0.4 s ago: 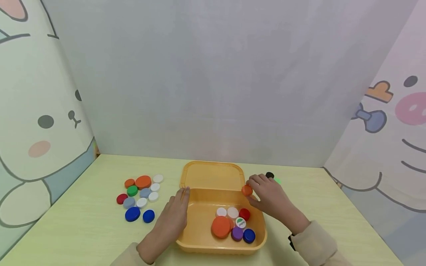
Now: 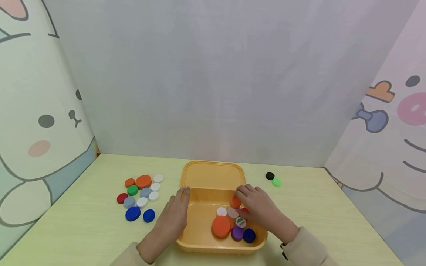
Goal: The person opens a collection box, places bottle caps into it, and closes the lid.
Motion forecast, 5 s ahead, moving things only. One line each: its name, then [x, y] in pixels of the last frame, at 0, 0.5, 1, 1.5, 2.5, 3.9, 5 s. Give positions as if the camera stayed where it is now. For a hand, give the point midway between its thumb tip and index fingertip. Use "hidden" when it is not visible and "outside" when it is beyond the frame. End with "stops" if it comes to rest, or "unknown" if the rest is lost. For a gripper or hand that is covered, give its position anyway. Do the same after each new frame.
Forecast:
small orange bottle cap: [236, 202] [230, 208] stops
right hand: [235, 207] [228, 213] [228, 213] [233, 205] [274, 183] [281, 186] [281, 185]

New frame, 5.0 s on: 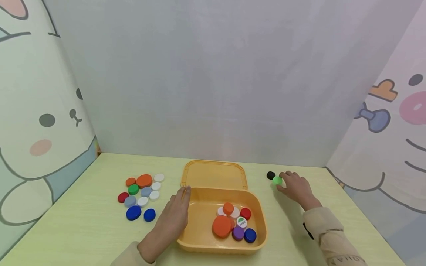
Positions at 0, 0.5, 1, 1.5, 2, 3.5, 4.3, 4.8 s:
light green bottle cap: [278, 180] [269, 183] [252, 190] [238, 206] [237, 213] [236, 216] stops
right hand: [282, 185] [272, 188] [255, 195] [240, 212] [238, 218] [239, 212] [256, 188] [270, 181]

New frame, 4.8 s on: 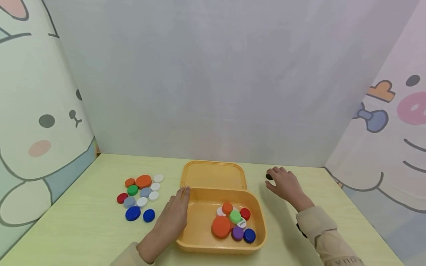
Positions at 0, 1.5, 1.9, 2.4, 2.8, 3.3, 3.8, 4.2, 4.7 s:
black bottle cap: [270, 176] [270, 175] [270, 176] [270, 175] [269, 175] [261, 179] [249, 189] [239, 206] [237, 224]
right hand: [269, 181] [274, 178] [273, 179] [273, 179] [272, 179] [266, 183] [253, 194] [241, 212] [238, 230]

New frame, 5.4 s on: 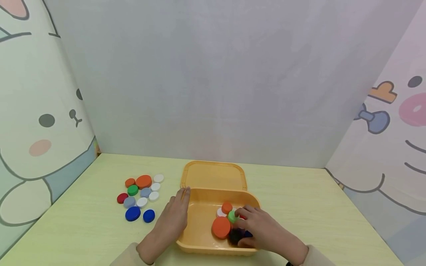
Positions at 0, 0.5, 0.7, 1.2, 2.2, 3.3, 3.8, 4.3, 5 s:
black bottle cap: [235, 236] [228, 242] stops
small blue bottle cap: [149, 216] [149, 216] [149, 216] [149, 216] hidden [149, 215] [149, 215] [153, 207] [177, 188]
left hand: [187, 202] [187, 202] [187, 202] [187, 201] [162, 201] [147, 222] [147, 221] [151, 212] [175, 193]
right hand: [236, 241] [237, 238] [237, 231] [246, 207] [256, 204] stops

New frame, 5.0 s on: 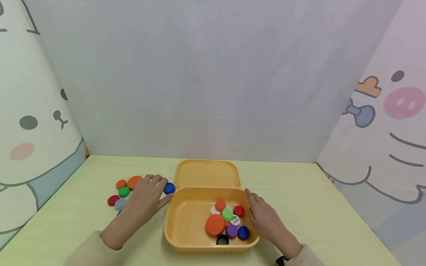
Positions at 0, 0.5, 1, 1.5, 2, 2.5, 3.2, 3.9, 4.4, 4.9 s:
small blue bottle cap: [169, 188] [192, 197] [200, 208] [201, 212] stops
left hand: [168, 193] [191, 202] [198, 212] [200, 217] [200, 218] [187, 202] [141, 204] [121, 219] stops

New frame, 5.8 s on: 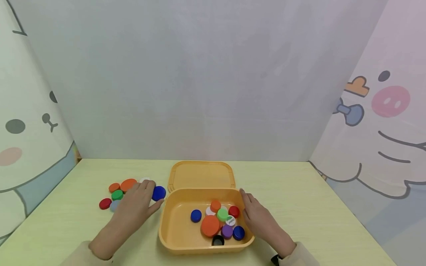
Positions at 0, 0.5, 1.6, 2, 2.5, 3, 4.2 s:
large blue bottle cap: [158, 194] [186, 204] [191, 220] stops
left hand: [156, 198] [184, 208] [192, 226] [191, 218] [172, 197] [149, 198] [137, 204]

